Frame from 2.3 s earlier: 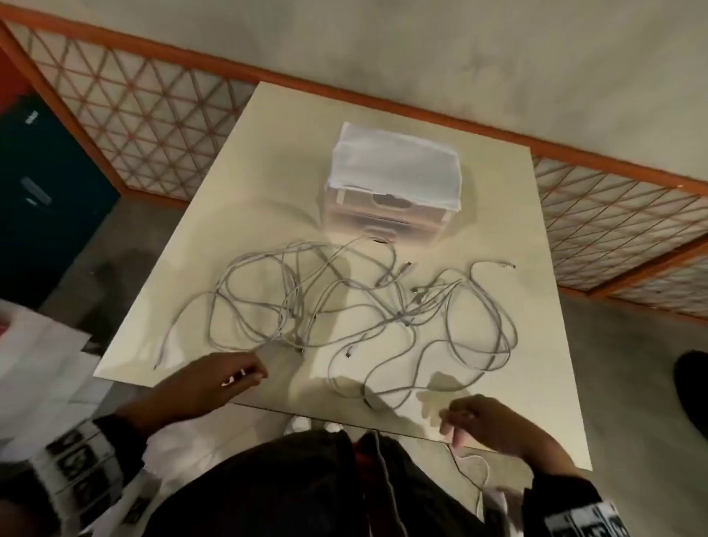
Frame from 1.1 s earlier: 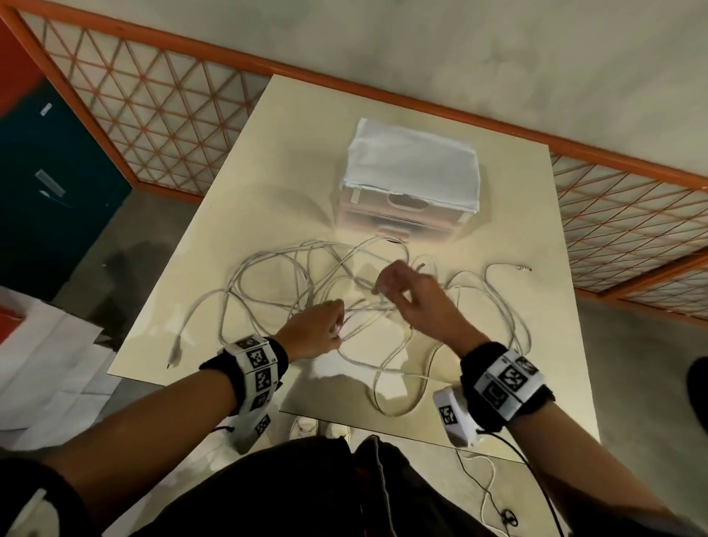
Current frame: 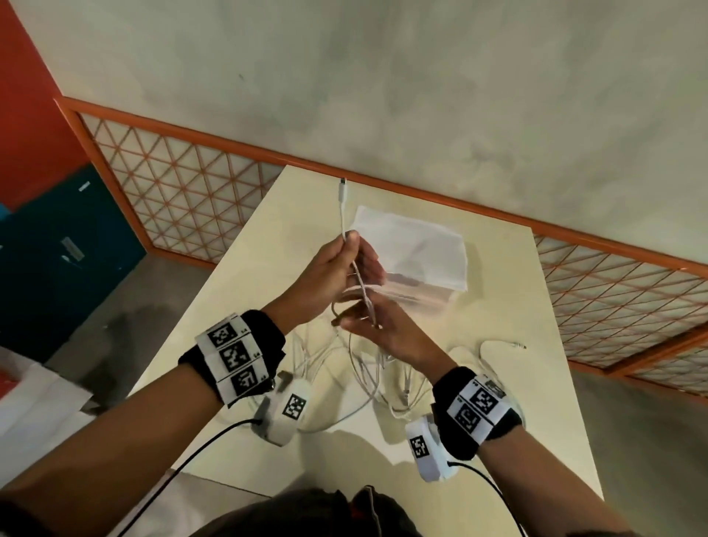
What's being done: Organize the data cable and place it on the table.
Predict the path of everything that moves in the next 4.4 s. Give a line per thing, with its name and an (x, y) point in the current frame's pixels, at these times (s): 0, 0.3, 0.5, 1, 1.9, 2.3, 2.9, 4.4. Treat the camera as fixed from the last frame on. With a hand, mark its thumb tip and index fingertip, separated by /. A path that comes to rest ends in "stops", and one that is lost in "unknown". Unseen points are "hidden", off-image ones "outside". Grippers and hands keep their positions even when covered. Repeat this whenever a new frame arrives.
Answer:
bunch of white data cables: (363, 332) (353, 334) (352, 334) (346, 337) (346, 350) (346, 343) (369, 349) (365, 344)
left hand: (354, 232)/(372, 260) (303, 189)/(325, 215) (298, 194)/(320, 221) (298, 207)/(321, 237) (323, 229)/(347, 254) (299, 205)/(326, 224) (372, 277)/(370, 303) (333, 273)/(326, 293)
right hand: (345, 315)/(339, 297) (376, 341)/(372, 350) (389, 385)/(383, 350) (369, 303)/(369, 298) (363, 335)/(361, 331) (385, 303)/(370, 335) (392, 282)/(398, 300) (466, 328)/(457, 328)

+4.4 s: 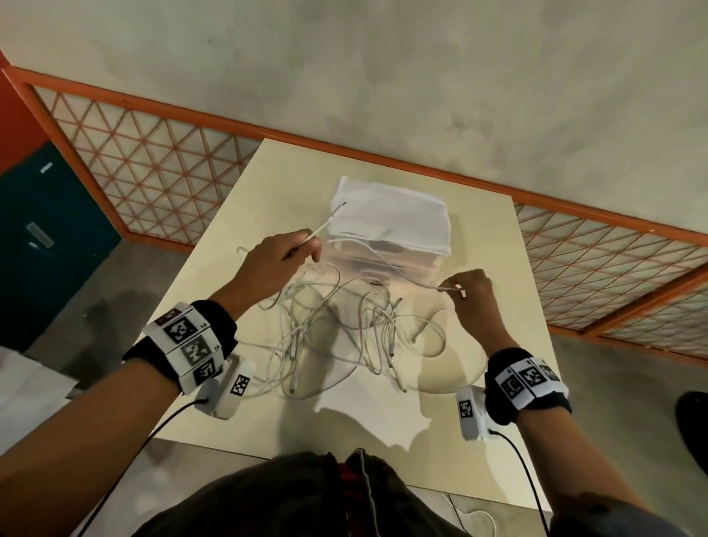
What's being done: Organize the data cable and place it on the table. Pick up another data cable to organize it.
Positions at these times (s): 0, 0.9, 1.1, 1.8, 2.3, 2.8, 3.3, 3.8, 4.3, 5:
bunch of white data cables: (354, 310) (371, 319) (377, 317) (365, 314) (377, 315) (371, 310) (353, 306) (361, 301) (353, 311) (357, 304)
left hand: (319, 239)/(313, 260) (327, 214)/(327, 233) (331, 217)/(332, 233) (306, 182)/(317, 196) (378, 253)/(382, 271) (373, 233)/(377, 260) (318, 176)/(330, 205) (357, 176)/(370, 208) (362, 282)/(351, 260) (332, 190)/(327, 215)
right hand: (451, 292)/(443, 292) (415, 339)/(414, 342) (421, 281)/(420, 288) (407, 290)/(415, 297) (392, 221)/(399, 224) (403, 203)/(399, 217) (397, 323)/(388, 309) (336, 293)/(333, 294) (377, 282)/(384, 294) (424, 293)/(423, 278)

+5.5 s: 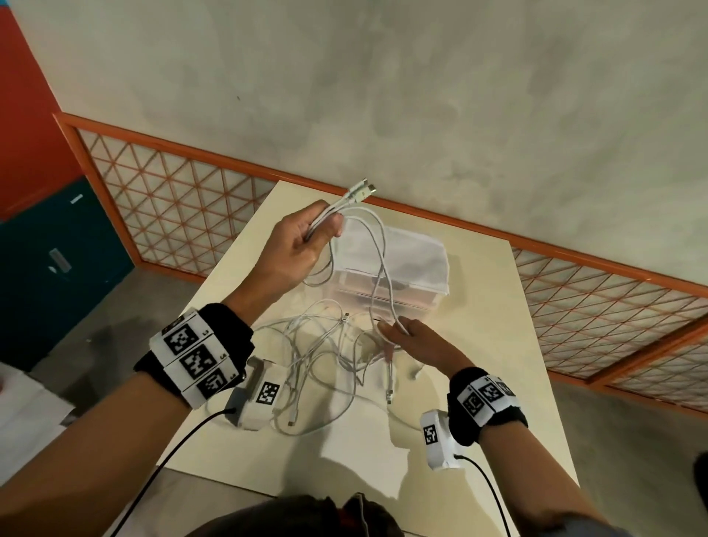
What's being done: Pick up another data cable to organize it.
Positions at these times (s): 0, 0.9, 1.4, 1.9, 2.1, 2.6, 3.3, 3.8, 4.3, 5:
bunch of white data cables: (345, 332) (365, 344) (357, 337) (349, 336) (349, 338) (359, 364) (364, 362) (364, 353) (343, 346) (356, 341)
left hand: (337, 214)/(334, 236) (401, 321)/(372, 290) (340, 220)/(324, 224) (333, 258)/(309, 251) (339, 274)/(314, 269) (334, 328)/(321, 309) (362, 350)/(341, 330) (383, 301)/(372, 309) (341, 247)/(355, 268) (372, 296)/(370, 304)
right hand: (377, 326)/(386, 356) (368, 283)/(403, 296) (402, 307)/(425, 333) (442, 327)/(447, 340) (442, 353)/(455, 363) (407, 385)/(417, 395) (412, 299)/(413, 294) (382, 273)/(389, 274) (364, 300)/(360, 329) (390, 268)/(382, 294)

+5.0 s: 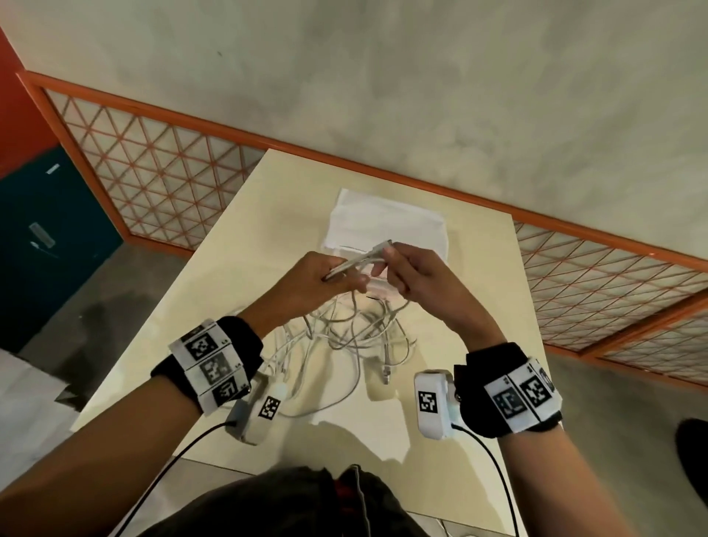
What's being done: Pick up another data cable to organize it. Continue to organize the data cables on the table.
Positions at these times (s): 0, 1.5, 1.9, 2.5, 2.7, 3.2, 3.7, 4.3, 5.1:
bunch of white data cables: (348, 327) (345, 341) (349, 338) (362, 330) (361, 328) (350, 313) (349, 327) (360, 338) (343, 328)
left hand: (366, 278)/(363, 287) (345, 238)/(322, 267) (371, 198)/(356, 240) (374, 312)/(364, 314) (384, 305)/(369, 306) (298, 214)/(303, 231) (294, 260)/(286, 268) (363, 269)/(348, 295) (343, 233)/(310, 254)
right hand: (385, 247)/(376, 276) (408, 334)/(426, 303) (317, 321)/(335, 335) (366, 292)/(390, 301) (382, 284)/(401, 288) (396, 323)/(407, 329) (414, 334)/(433, 347) (403, 281)/(411, 320) (362, 312)/(369, 328)

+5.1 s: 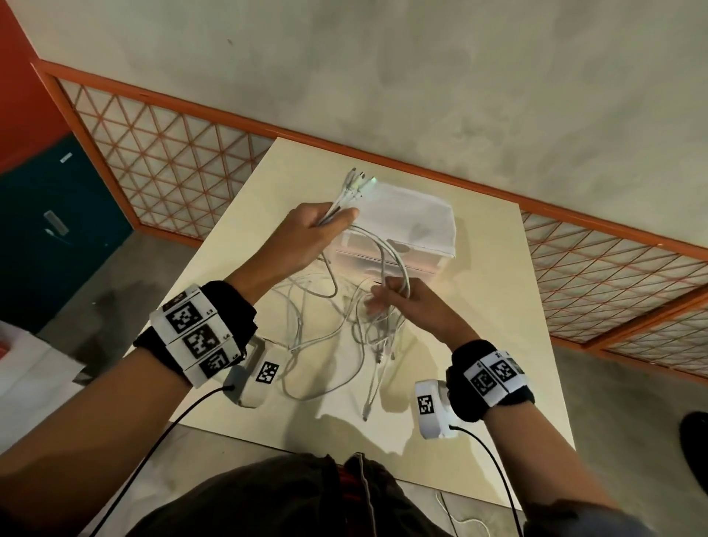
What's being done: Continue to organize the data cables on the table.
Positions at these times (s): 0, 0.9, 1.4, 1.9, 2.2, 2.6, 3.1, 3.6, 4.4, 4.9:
bunch of white data cables: (354, 304) (336, 326) (336, 328) (345, 322) (353, 324) (347, 328) (329, 326) (319, 331) (305, 331) (313, 323)
left hand: (355, 211)/(324, 230) (350, 359)/(324, 365) (345, 362)/(324, 372) (350, 361)/(331, 361) (361, 300)/(352, 319) (355, 227)/(369, 239) (339, 218)/(347, 236) (311, 217)/(319, 236) (283, 198)/(285, 220) (306, 194)/(308, 213)
right hand: (371, 291)/(378, 307) (395, 328)/(392, 327) (391, 330)/(406, 305) (419, 270)/(418, 272) (428, 225)/(420, 223) (386, 239)/(379, 228) (341, 289)/(346, 284) (382, 277)/(386, 277) (369, 262)/(375, 289) (340, 197)/(353, 230)

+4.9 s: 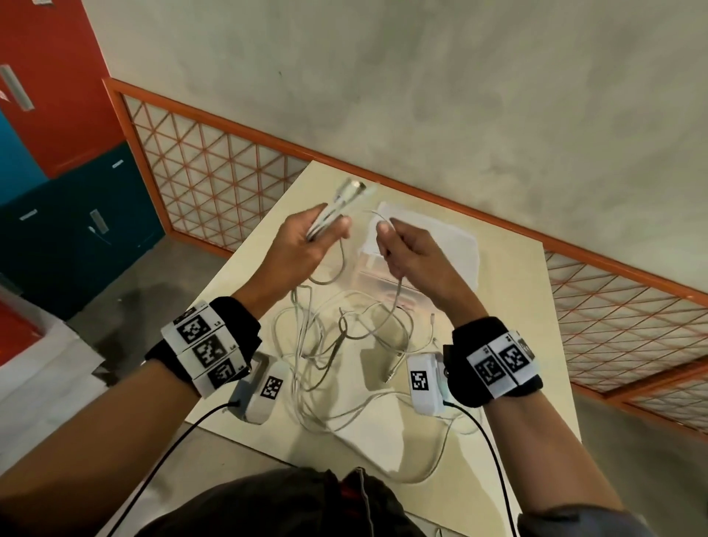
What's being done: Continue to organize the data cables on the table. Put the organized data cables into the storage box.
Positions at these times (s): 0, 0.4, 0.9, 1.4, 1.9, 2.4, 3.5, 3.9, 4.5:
bunch of white data cables: (341, 338) (339, 340) (370, 343) (364, 346) (372, 347) (383, 354) (368, 358) (369, 355) (352, 315)
left hand: (346, 217)/(346, 234) (314, 192)/(318, 205) (379, 228)/(386, 218) (365, 208)/(357, 227) (352, 230)/(341, 242) (364, 268)/(349, 272) (375, 277)/(369, 304) (382, 291)/(369, 312) (370, 192)/(366, 230)
right hand: (377, 222)/(386, 253) (374, 323)/(374, 340) (399, 221)/(398, 256) (392, 263)/(402, 284) (442, 261)/(430, 276) (522, 265)/(492, 289) (392, 269)/(391, 251) (396, 261)/(391, 255) (323, 310)/(335, 320)

